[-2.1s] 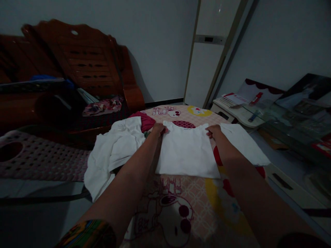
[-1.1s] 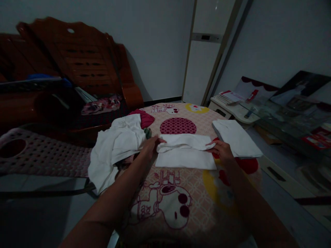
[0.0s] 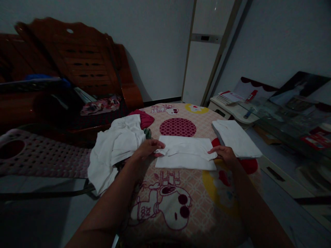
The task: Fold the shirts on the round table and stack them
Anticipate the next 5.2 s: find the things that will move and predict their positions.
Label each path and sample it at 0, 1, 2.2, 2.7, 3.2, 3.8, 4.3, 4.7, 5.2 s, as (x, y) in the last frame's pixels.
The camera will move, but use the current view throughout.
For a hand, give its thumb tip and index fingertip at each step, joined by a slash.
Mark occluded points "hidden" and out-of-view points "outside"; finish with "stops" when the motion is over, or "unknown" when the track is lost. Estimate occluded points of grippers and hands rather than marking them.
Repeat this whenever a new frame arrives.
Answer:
left hand: (164, 148)/(163, 148) (160, 158)/(162, 158) (180, 144)/(184, 139) (182, 146)/(184, 140) (183, 148)/(186, 140) (183, 147)/(182, 137) stops
right hand: (214, 152)/(212, 152) (210, 158)/(204, 158) (196, 143)/(192, 138) (192, 147)/(191, 139) stops

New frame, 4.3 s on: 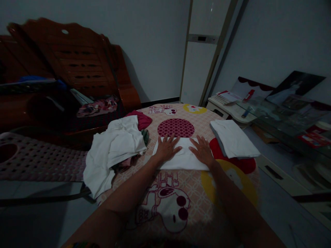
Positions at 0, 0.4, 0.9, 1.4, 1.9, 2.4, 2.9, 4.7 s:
white folded T-shirt: (184, 154) (184, 154) (184, 154) (183, 153) (183, 153) (183, 153) (183, 153) (238, 139)
left hand: (181, 148)/(180, 137) (181, 149)/(181, 138) (181, 148)/(180, 138) (162, 138)/(164, 135) (158, 138)/(160, 137) (160, 139)/(160, 138) (164, 144)/(161, 144) (229, 122)/(231, 116)

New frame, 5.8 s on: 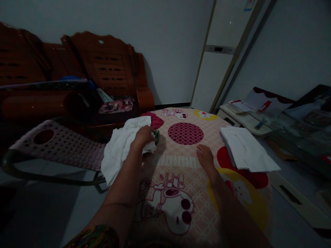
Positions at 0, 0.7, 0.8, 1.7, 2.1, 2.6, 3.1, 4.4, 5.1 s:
white long-sleeved shirt: (125, 143) (140, 142) (144, 143) (182, 148) (186, 150) (183, 145) (173, 150) (173, 158) (173, 145)
left hand: (153, 140)/(153, 134) (178, 135)/(178, 136) (183, 138)/(183, 139) (174, 144)/(177, 144) (181, 152)/(188, 149) (179, 160)/(185, 161) (202, 193)/(213, 192) (184, 138)/(184, 136) (168, 125)/(164, 128)
right hand: (198, 151)/(196, 147) (190, 153)/(189, 146) (187, 154)/(188, 143) (224, 147)/(226, 148) (222, 147)/(223, 148) (222, 147)/(223, 148) (222, 146)/(223, 147) (200, 150)/(198, 145) (197, 159)/(194, 155)

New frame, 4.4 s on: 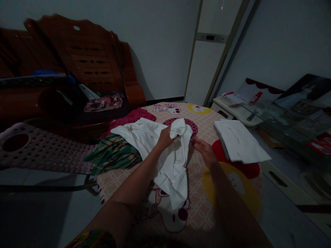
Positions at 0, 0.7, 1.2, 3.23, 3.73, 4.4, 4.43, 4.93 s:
white long-sleeved shirt: (167, 155) (166, 142) (170, 141) (198, 143) (182, 158) (183, 154) stops
left hand: (178, 134)/(177, 131) (159, 121)/(156, 124) (170, 135)/(170, 130) (161, 102)/(164, 102) (162, 131)/(159, 132) (161, 135)/(162, 127) (162, 136)/(162, 129) (161, 138)/(161, 131)
right hand: (194, 145)/(192, 140) (191, 155)/(188, 151) (192, 149)/(194, 145) unknown

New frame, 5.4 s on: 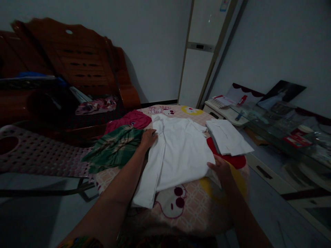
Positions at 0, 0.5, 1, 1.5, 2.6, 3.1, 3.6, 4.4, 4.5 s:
white long-sleeved shirt: (179, 152) (182, 155) (182, 156) (183, 158) (183, 153) (185, 148) stops
left hand: (156, 136)/(156, 131) (156, 136)/(156, 131) (155, 128)/(155, 129) (159, 124)/(157, 124) (160, 123)/(160, 115) (162, 129)/(164, 125) (161, 123)/(162, 121) (163, 125)/(166, 122) (164, 123)/(166, 120)
right hand: (210, 161)/(210, 157) (221, 167)/(217, 161) (205, 133)/(205, 133) unknown

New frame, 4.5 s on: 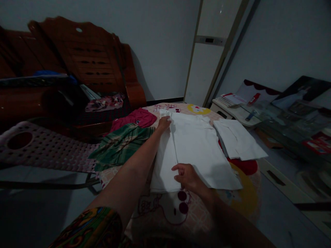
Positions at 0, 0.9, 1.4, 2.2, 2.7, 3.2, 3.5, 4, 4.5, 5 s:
white long-sleeved shirt: (192, 150) (193, 151) (193, 151) (192, 151) (195, 154) (196, 155) (196, 154) (184, 152) stops
left hand: (170, 122)/(171, 119) (175, 125)/(178, 119) (173, 125)/(175, 122) (183, 134)/(183, 128) (201, 136)/(203, 131) (207, 130)/(208, 129) (205, 119)/(204, 121) (188, 126)/(187, 123) (187, 123)/(188, 120) (192, 123)/(195, 119)
right hand: (176, 179)/(171, 172) (181, 181)/(173, 172) (181, 181)/(173, 172) (198, 158)/(196, 156) (229, 164)/(229, 166) (229, 167)/(230, 169) (226, 165)/(226, 166) (199, 175)/(192, 168) (191, 170)/(189, 168) (190, 172)/(188, 169)

